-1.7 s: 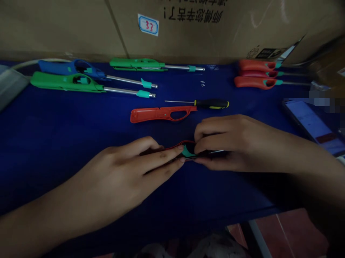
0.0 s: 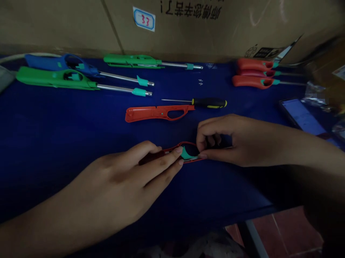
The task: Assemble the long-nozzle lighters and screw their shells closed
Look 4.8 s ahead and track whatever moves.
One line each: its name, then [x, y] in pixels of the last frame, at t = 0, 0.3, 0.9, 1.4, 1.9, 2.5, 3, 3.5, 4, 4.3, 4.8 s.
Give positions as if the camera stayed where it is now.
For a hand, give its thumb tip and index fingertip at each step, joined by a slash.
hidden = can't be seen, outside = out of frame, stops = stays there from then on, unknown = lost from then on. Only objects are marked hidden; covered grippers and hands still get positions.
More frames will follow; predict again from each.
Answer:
red long-nozzle lighter: [186, 153] [186, 153] [178, 158] [178, 158] [178, 158] [173, 162] [179, 151] [175, 150] [172, 137] [169, 133] [174, 145]
red lighter shell half: [158, 113] [158, 113] [158, 113] [160, 116] [174, 137] [168, 159] [174, 150] [170, 149] [166, 136] [165, 133] [169, 141]
left hand: [147, 173]/[183, 160] [149, 177]/[182, 164] [150, 153]/[154, 156] [139, 120]/[150, 114] [155, 153]/[160, 132] [152, 171]/[154, 163] [155, 161]/[153, 153] [157, 163]/[153, 159] [145, 150]/[147, 145] [157, 137]/[157, 139] [158, 155]/[175, 137]
right hand: [204, 154]/[205, 155] [202, 155]/[200, 151] [198, 126]/[195, 124] [192, 125]/[176, 111] [196, 148]/[186, 123] [188, 169]/[178, 148] [192, 158]/[180, 146] [191, 155]/[184, 148] [203, 131]/[203, 134] [195, 137]/[182, 122] [191, 154]/[173, 124]

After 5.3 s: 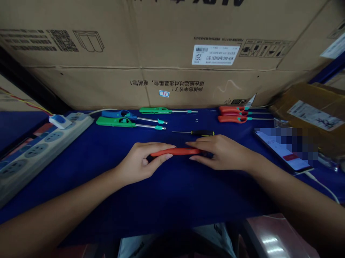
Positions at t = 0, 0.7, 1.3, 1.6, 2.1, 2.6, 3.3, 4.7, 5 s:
red long-nozzle lighter: [179, 152] [177, 145] [180, 146] [182, 153] [185, 154] [188, 154] [191, 157] stops
black and yellow screwdriver: [199, 133] [199, 132] [217, 114] [223, 116] [220, 118] [224, 116] [211, 112] [207, 129] [208, 128]
small metal screw: hidden hidden hidden hidden hidden [197, 121] [167, 132] [171, 149] [171, 149]
left hand: [171, 155]/[177, 148] [166, 141]/[165, 149] [170, 156]/[173, 142] [169, 151]/[164, 159] [170, 162]/[173, 151] [172, 163]/[175, 153] [177, 142]/[175, 128] [174, 152]/[173, 151] [174, 152]/[173, 150]
right hand: [192, 158]/[185, 148] [198, 134]/[194, 131] [213, 114]/[211, 113] [215, 113]/[213, 118] [210, 117]/[208, 119] [215, 112]/[214, 117] [207, 95]/[202, 114] [211, 102]/[204, 126] [214, 101]/[207, 126]

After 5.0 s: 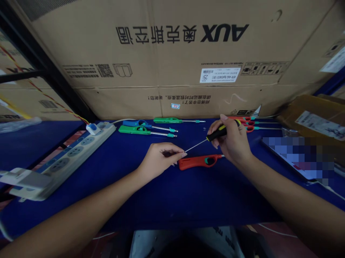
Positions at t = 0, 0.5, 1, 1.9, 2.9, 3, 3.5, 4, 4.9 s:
black and yellow screwdriver: [216, 134] [216, 134] [215, 135] [211, 134] [211, 138] [210, 138] [211, 138] [218, 136] [214, 139]
small metal screw: [184, 152] [184, 151] [185, 153] [182, 152] [189, 164] [188, 164] [189, 164] [189, 160] [190, 166]
left hand: [186, 155]/[185, 154] [186, 155]/[184, 155] [186, 155]/[185, 155] [185, 154]/[183, 154] [191, 174]/[192, 162] [191, 174]/[192, 163] [192, 174]/[192, 162] [191, 163]/[192, 159] [192, 176]/[194, 160]
right hand: [220, 113]/[215, 132] [219, 113]/[214, 132] [218, 115]/[213, 134] [211, 129]/[210, 122] [204, 137]/[203, 127] [202, 139]/[201, 129] [202, 142]/[201, 130] [210, 136]/[212, 125] [204, 141]/[205, 128]

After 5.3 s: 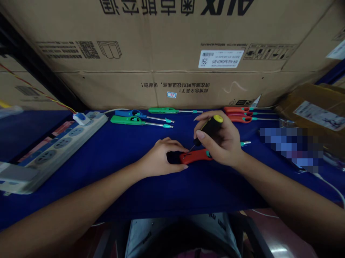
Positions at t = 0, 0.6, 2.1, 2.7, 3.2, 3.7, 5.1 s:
black and yellow screwdriver: [206, 131] [204, 129] [201, 131] [198, 132] stops
right hand: [196, 136]/[198, 120] [192, 137]/[197, 107] [200, 138]/[193, 109] [201, 134]/[194, 110] [200, 139]/[195, 114] [202, 136]/[190, 115] [203, 137]/[189, 117]

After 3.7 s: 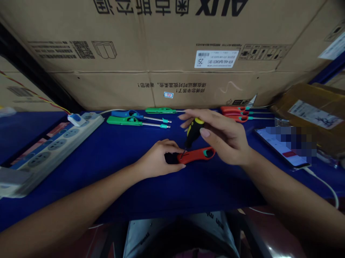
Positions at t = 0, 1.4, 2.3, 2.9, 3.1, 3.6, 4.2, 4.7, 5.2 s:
right hand: [197, 136]/[184, 115] [198, 137]/[183, 117] [194, 141]/[186, 124] [195, 143]/[182, 124] [193, 142]/[180, 120] [193, 144]/[183, 121] [195, 140]/[181, 119] [189, 149]/[183, 128] [194, 140]/[182, 124]

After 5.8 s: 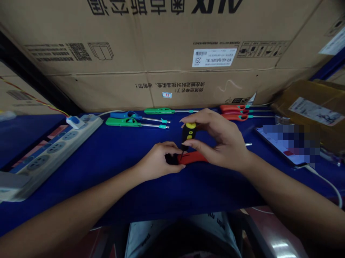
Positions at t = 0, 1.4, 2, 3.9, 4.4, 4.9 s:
red long-nozzle lighter: [194, 157] [179, 129] [181, 142] hidden [238, 106] [238, 106]
black and yellow screwdriver: [188, 135] [204, 130] [204, 130] [204, 130] [204, 130] [200, 127]
green long-nozzle lighter: [127, 123] [127, 123] [127, 123] [130, 128] [125, 140] [161, 147]
left hand: [184, 166]/[186, 156] [165, 133]/[165, 139] [175, 144]/[169, 156] [125, 132]/[125, 125] [116, 149]/[122, 140] [154, 155]/[159, 146]
right hand: [187, 144]/[181, 124] [220, 130]/[215, 132] [200, 144]/[202, 148] unknown

